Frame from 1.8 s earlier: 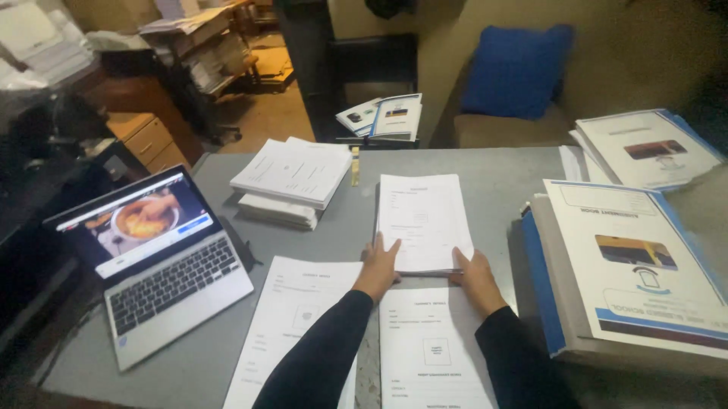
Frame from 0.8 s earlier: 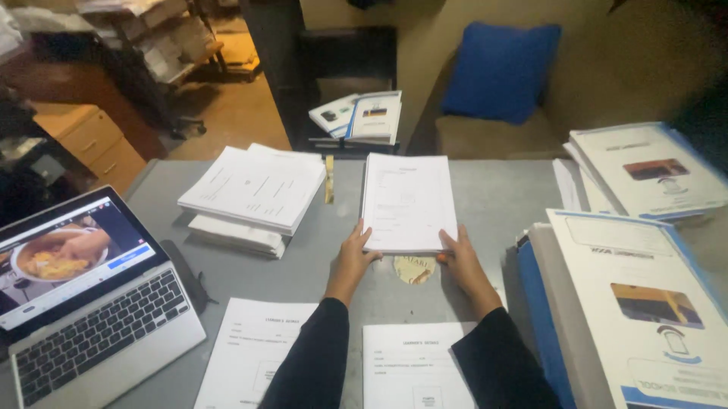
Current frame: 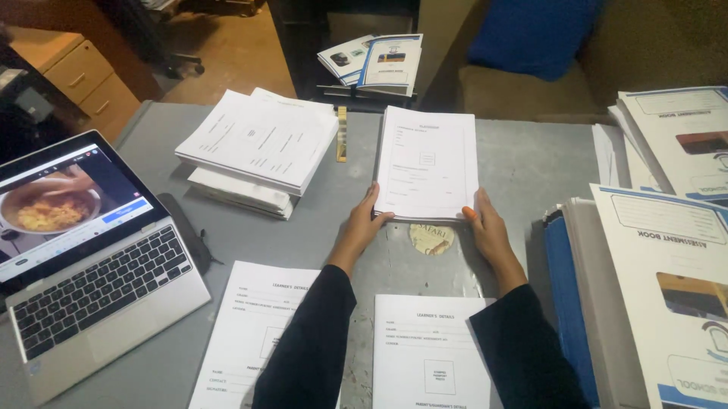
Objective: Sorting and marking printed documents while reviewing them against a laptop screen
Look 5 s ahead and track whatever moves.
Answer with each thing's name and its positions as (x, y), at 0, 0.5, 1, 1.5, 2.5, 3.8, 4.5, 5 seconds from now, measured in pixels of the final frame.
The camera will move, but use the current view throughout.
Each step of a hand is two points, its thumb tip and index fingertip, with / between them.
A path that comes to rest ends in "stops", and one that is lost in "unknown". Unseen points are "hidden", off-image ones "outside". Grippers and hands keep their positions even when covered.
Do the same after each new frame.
left hand: (394, 216)/(376, 183) (388, 220)/(379, 189) (387, 218)/(380, 193) (389, 219)/(377, 191) (389, 200)/(375, 188) (364, 184)/(375, 192) outside/(365, 360) outside/(347, 405)
right hand: (464, 205)/(478, 190) (471, 201)/(480, 189) (478, 200)/(480, 190) (487, 197)/(480, 191) (492, 195)/(485, 189) (497, 196)/(462, 190) (505, 197)/(496, 188) (499, 245)/(493, 223)

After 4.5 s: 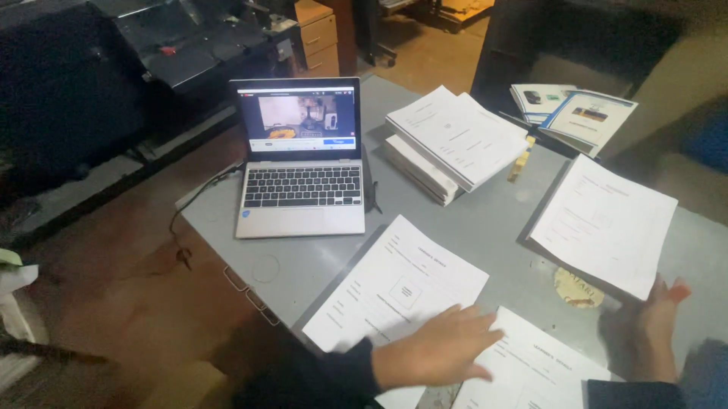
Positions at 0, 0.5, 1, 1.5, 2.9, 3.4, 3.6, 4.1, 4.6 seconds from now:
left hand: (491, 378)/(499, 337) (431, 405)/(451, 368) (439, 391)/(446, 367) (433, 372)/(439, 344) (339, 293)/(332, 276) (339, 296)/(333, 275) (340, 297)/(335, 276) (344, 315)/(346, 296) (372, 340)/(380, 325)
right hand: (690, 290)/(678, 279) (681, 321)/(674, 302) outside outside/(582, 401) (432, 354)/(429, 326) (429, 387)/(431, 351) (427, 382)/(430, 352) (451, 357)/(443, 344) (411, 328)/(401, 319)

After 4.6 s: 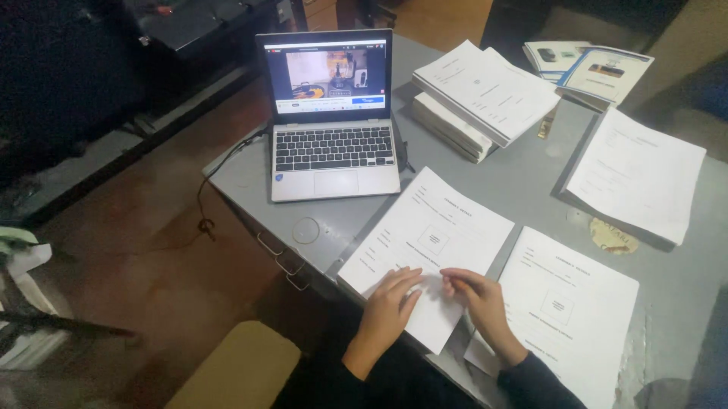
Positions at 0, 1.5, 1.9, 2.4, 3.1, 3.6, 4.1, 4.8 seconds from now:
left hand: (418, 292)/(425, 278) (427, 346)/(427, 289) (409, 303)/(415, 289) (400, 305)/(424, 291) (397, 305)/(423, 285) (395, 311)/(426, 288) (414, 332)/(427, 292) (404, 320)/(426, 291)
right hand: (453, 280)/(442, 272) (426, 321)/(423, 310) (452, 315)/(453, 306) (433, 346)/(428, 313) (441, 333)/(440, 312) (439, 317)/(444, 305) (436, 314)/(433, 303) (439, 316)/(443, 308)

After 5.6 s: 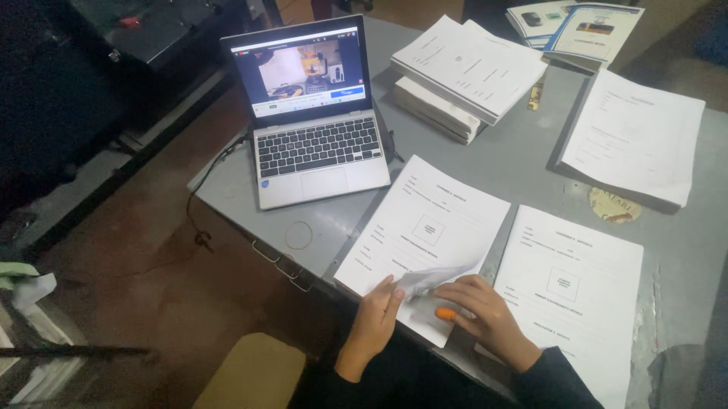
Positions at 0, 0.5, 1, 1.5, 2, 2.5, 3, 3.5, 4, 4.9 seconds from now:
left hand: (400, 291)/(410, 279) (402, 291)/(412, 284) (417, 308)/(424, 285) (410, 299)/(422, 285) (422, 325)/(422, 287) (403, 295)/(412, 284) (397, 303)/(413, 282) (405, 322)/(419, 288) (403, 295)/(407, 285) (404, 294)/(404, 301)
right hand: (442, 313)/(436, 293) (440, 314)/(436, 293) (438, 320)/(436, 300) (450, 298)/(447, 294) (431, 318)/(429, 306) (430, 329)/(429, 311) (441, 303)/(439, 298) (434, 308)/(426, 292) (432, 331)/(431, 315) (429, 322)/(429, 309)

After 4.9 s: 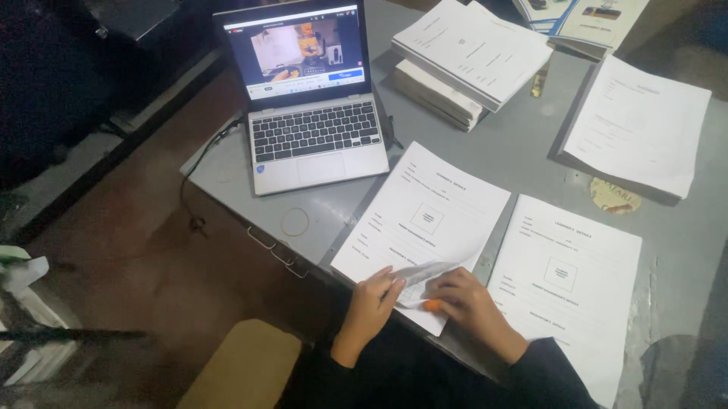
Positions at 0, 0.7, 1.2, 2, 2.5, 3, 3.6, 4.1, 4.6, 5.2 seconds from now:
left hand: (402, 283)/(402, 289) (401, 287)/(412, 274) (398, 285)/(410, 271) (405, 292)/(415, 274) (400, 289)/(410, 272) (405, 287)/(416, 276) (390, 303)/(420, 279) (401, 282)/(403, 275) (411, 303)/(420, 286) (409, 288)/(412, 283)
right hand: (427, 310)/(426, 297) (423, 313)/(422, 298) (436, 317)/(434, 304) (430, 314)/(425, 300) (445, 310)/(448, 305) (438, 313)/(428, 296) (435, 295)/(433, 287) (426, 321)/(419, 302) (432, 290)/(426, 282) (450, 287)/(449, 283)

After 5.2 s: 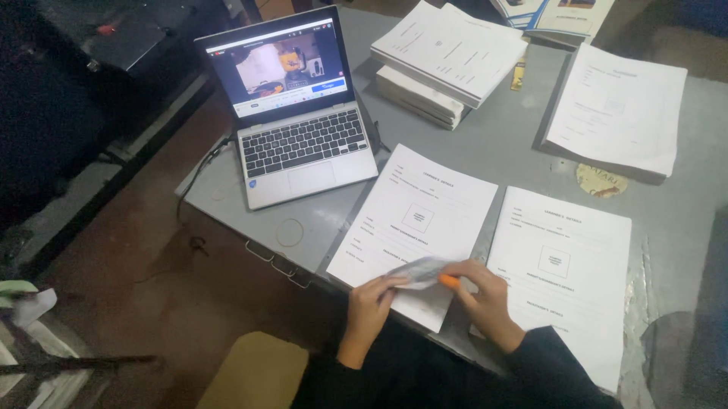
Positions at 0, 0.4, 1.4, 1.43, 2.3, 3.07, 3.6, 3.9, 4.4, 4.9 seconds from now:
left hand: (403, 287)/(405, 282) (385, 281)/(381, 268) (387, 286)/(390, 281) (392, 289)/(399, 286) (392, 289)/(397, 289) (398, 289)/(403, 278) (387, 282)/(395, 269) (387, 287)/(388, 281) (387, 291)/(402, 276) (386, 287)/(395, 280)
right hand: (440, 283)/(440, 279) (420, 318)/(421, 298) (420, 306)/(420, 295) (422, 303)/(420, 294) (421, 300)/(421, 290) (423, 303)/(427, 290) (442, 296)/(440, 288) (423, 305)/(423, 290) (445, 291)/(441, 286) (419, 301)/(423, 287)

